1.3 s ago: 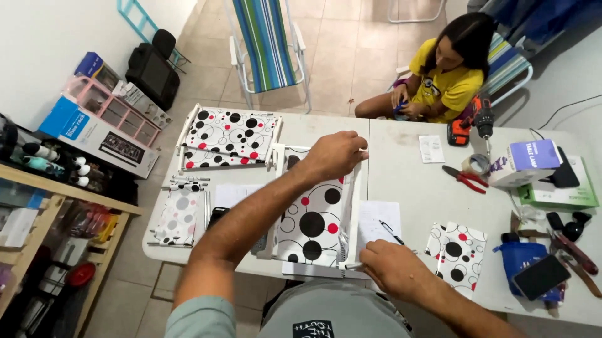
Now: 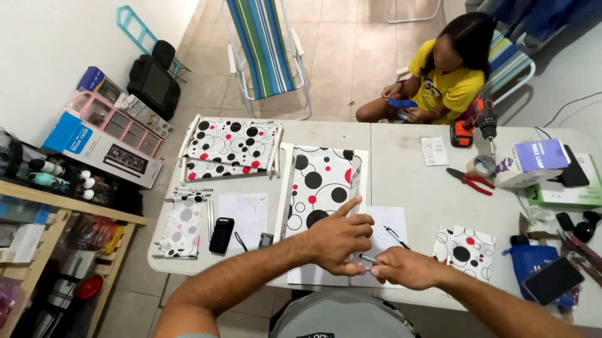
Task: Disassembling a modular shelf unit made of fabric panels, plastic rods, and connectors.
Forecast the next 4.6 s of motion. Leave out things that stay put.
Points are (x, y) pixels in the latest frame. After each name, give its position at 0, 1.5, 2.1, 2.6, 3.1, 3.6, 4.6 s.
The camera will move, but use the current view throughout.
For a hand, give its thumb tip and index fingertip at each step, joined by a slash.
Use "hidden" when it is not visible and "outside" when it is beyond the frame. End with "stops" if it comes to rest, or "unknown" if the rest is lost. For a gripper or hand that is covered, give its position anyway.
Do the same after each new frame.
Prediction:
polka-dot fabric shelf unit: (322, 197) (307, 187) (335, 169) (335, 169) (335, 169) (322, 181) (333, 196)
pair of short metal rods: (369, 260) (435, 258) (260, 265) (199, 228) (203, 223) (203, 223) hidden
left hand: (365, 271)/(359, 249) (353, 260)/(359, 242) (256, 283)/(265, 275) (201, 247)/(205, 243) (249, 211)/(250, 202) (317, 191)/(317, 190) (330, 273)/(328, 258)
right hand: (370, 271)/(385, 283) (427, 247)/(420, 246) (290, 303)/(285, 273) (311, 313)/(315, 293) (361, 248)/(368, 238) (320, 211)/(336, 204) (339, 284)/(333, 279)

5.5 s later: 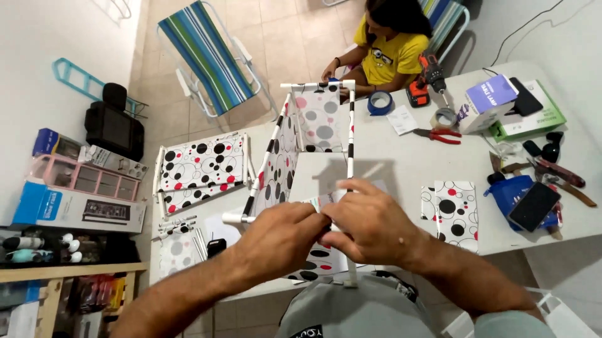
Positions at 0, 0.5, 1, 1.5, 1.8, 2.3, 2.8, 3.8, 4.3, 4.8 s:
polka-dot fabric shelf unit: (303, 169) (299, 176) (299, 174) (302, 172) (305, 170) (309, 176) (310, 180) (288, 168) (300, 202) (295, 204)
left hand: (320, 230)/(323, 223) (314, 271)/(313, 270) (316, 268)/(309, 267) (317, 290)/(314, 287) (329, 289)/(313, 279) (299, 289)/(280, 280) (300, 300)/(288, 287) (303, 181)/(299, 177) (319, 282)/(311, 298) (313, 282)/(303, 298)
right hand: (317, 236)/(328, 218) (329, 271)/(345, 263) (327, 275)/(347, 265) (339, 297)/(352, 286) (340, 290)/(351, 282) (347, 291)/(362, 282) (371, 253)/(347, 225) (339, 235)/(355, 198) (338, 285)/(357, 278) (337, 295)/(346, 289)

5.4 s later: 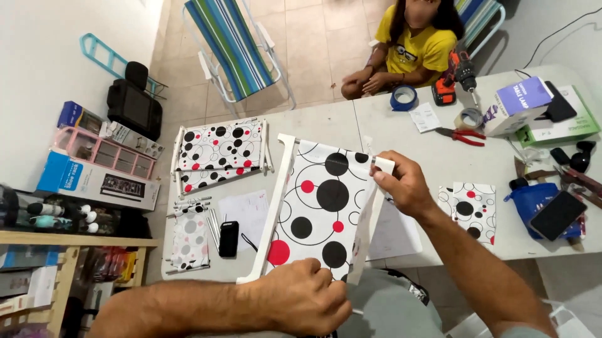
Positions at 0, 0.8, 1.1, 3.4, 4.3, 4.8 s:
polka-dot fabric shelf unit: (318, 211) (322, 231) (321, 229) (322, 146) stops
polka-dot shelf tier with white end brackets: hidden hidden hidden (346, 53) (217, 186) (213, 153)
left hand: (332, 293)/(321, 306) (340, 207)/(338, 204) (338, 210)/(335, 208) (215, 114)/(217, 116) (217, 210)/(210, 205) (234, 193)/(237, 190)
right hand: (378, 174)/(372, 173) (348, 208)/(361, 209) (347, 212)/(362, 216) (520, 69)/(511, 50) (282, 225)/(288, 216) (341, 239)/(342, 240)

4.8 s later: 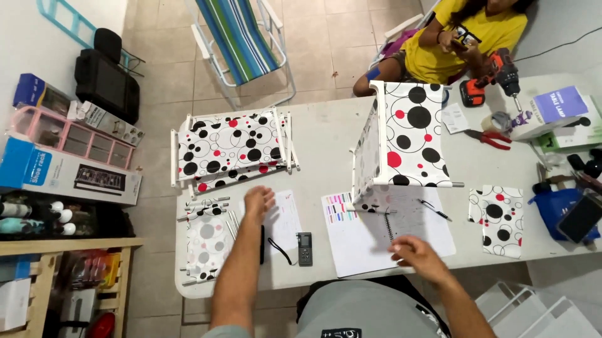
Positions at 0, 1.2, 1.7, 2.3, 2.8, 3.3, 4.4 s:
polka-dot fabric shelf unit: (400, 143) (413, 145) (464, 166) (578, 181) (574, 209) (553, 215) outside
small polka-dot fabric side panel: (414, 133) (528, 169) (507, 215) outside stops
small polka-dot fabric side panel: (378, 199) (414, 162) (483, 163) (519, 189) hidden hidden hidden
pair of short metal rods: hidden outside (570, 241) outside outside outside hidden
left hand: (262, 190)/(262, 186) (393, 137)/(391, 127) (434, 178)/(422, 156) (588, 193)/(566, 172) outside outside outside
right hand: (397, 245)/(393, 244) (530, 180)/(519, 177) (510, 206)/(518, 206) outside/(593, 238) outside outside outside

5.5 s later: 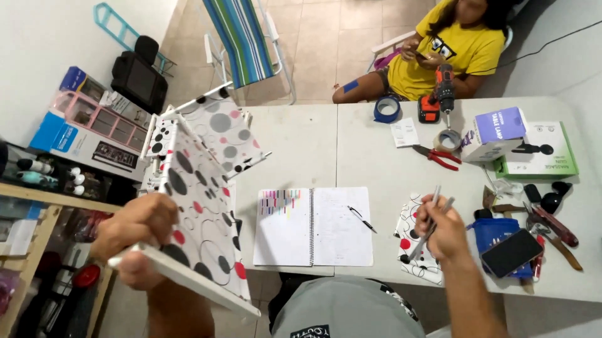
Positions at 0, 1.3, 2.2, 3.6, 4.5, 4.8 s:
polka-dot fabric shelf unit: (199, 207) outside (2, 209) (279, 174) (302, 205) (357, 178)
small polka-dot fabric side panel: (224, 131) (31, 323) (181, 160) (332, 142) (432, 232) (441, 232)
pair of short metal rods: (431, 223) (202, 217) (177, 196) stops
short metal rod: hidden hidden hidden (287, 110) (329, 212) (371, 213)
short metal rod: hidden hidden hidden hidden (365, 152) (401, 154)
left hand: (140, 249)/(152, 253) outside outside/(13, 297) (268, 108)/(273, 117) (295, 189)/(292, 184) (347, 197)/(352, 187)
right hand: (425, 206)/(420, 204) (198, 221)/(200, 219) (196, 137)/(198, 132) (391, 135)/(382, 135) (438, 202)/(446, 199) (371, 222)/(372, 209)

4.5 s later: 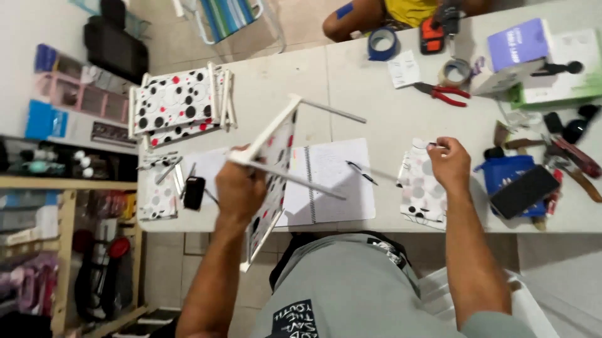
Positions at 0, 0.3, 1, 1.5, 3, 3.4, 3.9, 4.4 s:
polka-dot fabric shelf unit: (271, 178) (327, 141) (280, 186) (272, 190) (254, 175) (250, 194) (212, 188) (304, 196)
short metal rod: (301, 181) (343, 179) (365, 216) (368, 241) (333, 235) (310, 221) (333, 217) (389, 134)
short metal rod: (334, 111) (373, 109) (344, 108) (353, 121) (349, 122) (298, 117) (242, 100) (381, 154)
left hand: (261, 162)/(257, 157) (318, 164)/(322, 152) (340, 202)/(353, 202) (345, 224)/(357, 227) (310, 216)/(327, 221) (285, 212)/(299, 206) (211, 198)/(211, 192) (321, 272)/(322, 265)
right hand: (430, 151)/(439, 146) (342, 190)/(345, 174) (353, 220)/(368, 223) (357, 249)/(361, 250) (340, 235)/(350, 248) (311, 223)/(315, 219) (342, 211)/(347, 213) (387, 140)/(386, 150)

